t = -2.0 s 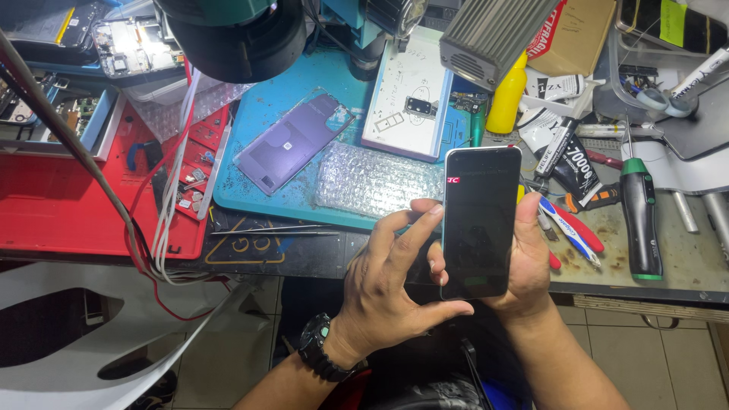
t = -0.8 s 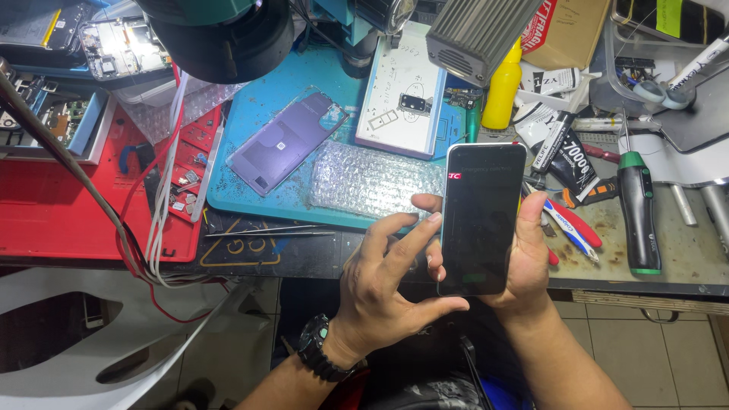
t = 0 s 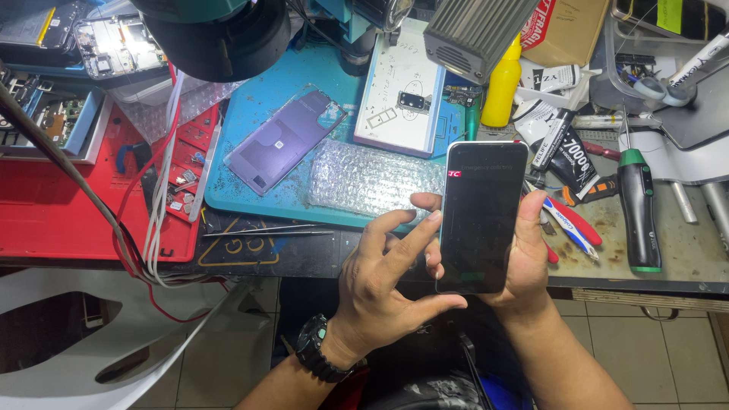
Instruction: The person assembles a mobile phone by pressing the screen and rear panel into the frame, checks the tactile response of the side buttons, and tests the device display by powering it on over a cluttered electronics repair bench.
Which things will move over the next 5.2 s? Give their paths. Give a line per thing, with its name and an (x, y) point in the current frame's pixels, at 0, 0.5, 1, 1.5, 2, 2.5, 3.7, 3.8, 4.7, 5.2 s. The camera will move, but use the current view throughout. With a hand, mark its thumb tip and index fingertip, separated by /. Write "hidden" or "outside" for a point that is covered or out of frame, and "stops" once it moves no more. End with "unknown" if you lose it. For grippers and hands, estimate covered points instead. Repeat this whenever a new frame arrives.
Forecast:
smartphone with black screen and blue frame: (482, 218) (481, 218) (475, 221) (473, 219) (466, 219) (455, 227) (454, 227) (457, 227) (469, 235) (466, 241)
left hand: (464, 312)/(437, 220) (463, 312)/(435, 222) (465, 311)/(434, 209) (457, 310)/(432, 208) (457, 306)/(408, 195) (466, 307)/(410, 185) (467, 311)/(410, 193) (465, 310)/(409, 193) (428, 243)/(423, 223) (426, 251)/(412, 235)
right hand: (554, 193)/(450, 173) (552, 194)/(449, 174) (541, 192)/(450, 177) (538, 193)/(447, 179) (517, 200)/(435, 188) (502, 221)/(445, 196) (500, 215)/(435, 195) (500, 215)/(435, 195) (523, 208)/(453, 197) (518, 209)/(444, 211)

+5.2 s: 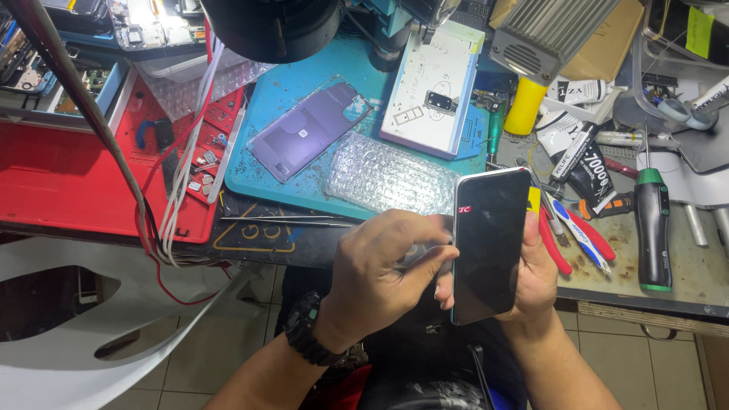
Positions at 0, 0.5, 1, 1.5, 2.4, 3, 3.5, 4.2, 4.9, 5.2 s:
smartphone with black screen and blue frame: (490, 245) (483, 244) (488, 243) (503, 243) (523, 236) (530, 243) (511, 249) (522, 256) (491, 251) (489, 255)
small thin strip of adhesive film: hidden hidden hidden (437, 313) (457, 277) (493, 296) (488, 286) (481, 272) (446, 264) (432, 261)
left hand: (452, 252)/(442, 234) (440, 259)/(448, 233) (454, 255)/(444, 229) (394, 316)/(410, 306) (446, 299)/(438, 281) (478, 287)/(479, 285) (490, 263)/(487, 251) (488, 282)/(477, 264) (443, 256)/(438, 259) (441, 261)/(428, 262)
right hand: (539, 217)/(466, 213) (528, 211)/(457, 213) (533, 211)/(464, 214) (546, 210)/(485, 193) (542, 205)/(513, 177) (543, 209)/(518, 185) (549, 217)/(513, 189) (544, 209)/(485, 188) (545, 229)/(487, 200) (538, 222)/(483, 201)

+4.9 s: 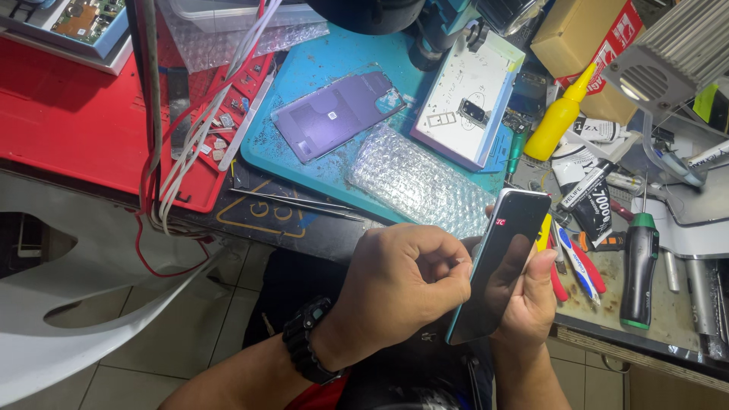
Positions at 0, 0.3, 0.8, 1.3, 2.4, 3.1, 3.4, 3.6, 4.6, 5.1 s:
smartphone with black screen and blue frame: (497, 266) (492, 270) (508, 258) (532, 261) (522, 276) (524, 282) (524, 280) (520, 280) (460, 257) (448, 248)
small thin strip of adhesive film: (474, 275) (459, 270) (379, 285) (326, 296) hidden hidden hidden hidden hidden hidden
left hand: (471, 267)/(462, 269) (467, 272)/(455, 270) (423, 301)/(415, 301) (322, 303)/(323, 286) (333, 276)/(311, 240) (337, 277)/(316, 237) (335, 276)/(317, 239) (315, 277)/(311, 244) (469, 339)/(443, 202) (465, 318)/(436, 192)
right hand: (556, 254)/(500, 217) (549, 246)/(493, 217) (544, 231)/(497, 227) (578, 246)/(521, 218) (579, 288)/(500, 232) (589, 290)/(500, 235) (590, 282)/(502, 229) (582, 283)/(499, 226) (515, 283)/(513, 228) (472, 279)/(467, 275)

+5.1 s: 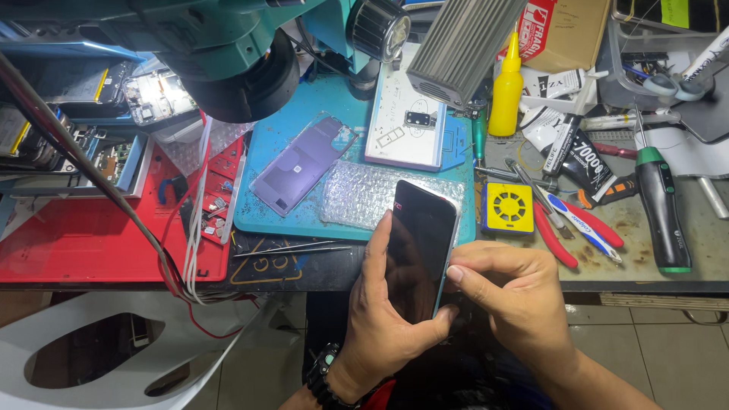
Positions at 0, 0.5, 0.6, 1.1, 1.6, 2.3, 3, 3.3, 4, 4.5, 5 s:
right hand: (455, 275)/(449, 272) (459, 278)/(458, 275) (462, 279)/(458, 278) (461, 279)/(459, 278) (459, 279)/(456, 280) (457, 281)/(455, 281) (459, 280)/(455, 281) (459, 281)/(456, 280) (462, 282)/(460, 284) (461, 283)/(457, 284) (456, 280)/(452, 278)

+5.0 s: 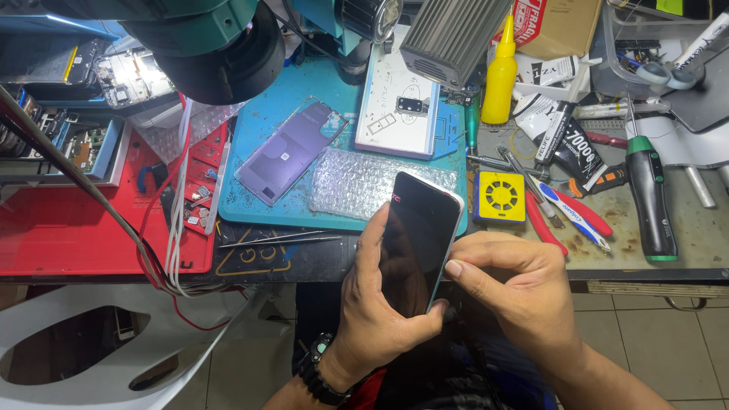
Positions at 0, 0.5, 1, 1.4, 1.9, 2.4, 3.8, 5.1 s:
right hand: (453, 269)/(449, 267) (450, 269)/(444, 265) (455, 271)/(452, 267) (455, 268)/(450, 263) (456, 269)/(453, 266) (459, 268)/(455, 264) (461, 260)/(442, 248) (464, 267)/(448, 251)

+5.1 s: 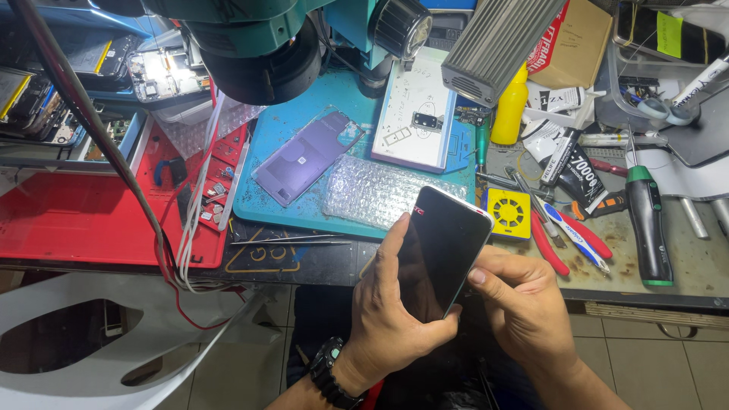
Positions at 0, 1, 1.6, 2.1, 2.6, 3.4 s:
smartphone with black screen and blue frame: (441, 255) (440, 257) (439, 257) (438, 263) (435, 280) (447, 281)
left hand: (458, 310)/(407, 212) (458, 311)/(405, 213) (458, 312)/(400, 215) (479, 349)/(370, 236) (435, 295)/(424, 274) (442, 312)/(429, 297)
right hand: (476, 277)/(461, 261) (473, 278)/(462, 264) (472, 281)/(464, 270) (478, 286)/(469, 267) (463, 293)/(449, 273) (459, 314)/(457, 306)

